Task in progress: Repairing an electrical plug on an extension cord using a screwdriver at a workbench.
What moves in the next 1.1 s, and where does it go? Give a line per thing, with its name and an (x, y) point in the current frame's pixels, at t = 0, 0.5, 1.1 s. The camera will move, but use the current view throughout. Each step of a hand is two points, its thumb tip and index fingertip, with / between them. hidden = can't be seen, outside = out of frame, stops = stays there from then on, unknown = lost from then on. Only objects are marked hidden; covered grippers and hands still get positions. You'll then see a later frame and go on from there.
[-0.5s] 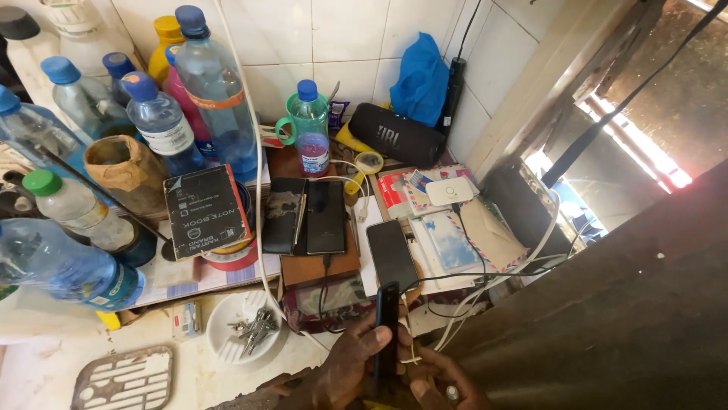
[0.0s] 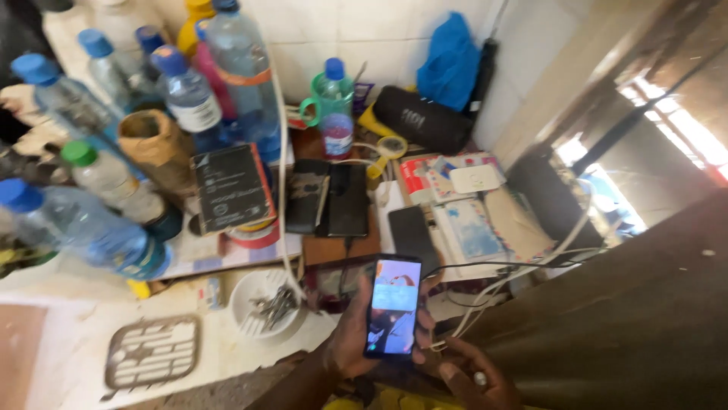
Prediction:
blue-edged smartphone: (394, 306) (359, 309) (174, 346)
white charging cable: (437, 346) (418, 348) (378, 348)
left hand: (360, 277)/(429, 294) (331, 283)/(383, 289) (160, 333)/(164, 345)
right hand: (445, 366)/(445, 346) (438, 360)/(439, 337) (406, 358)/(404, 338)

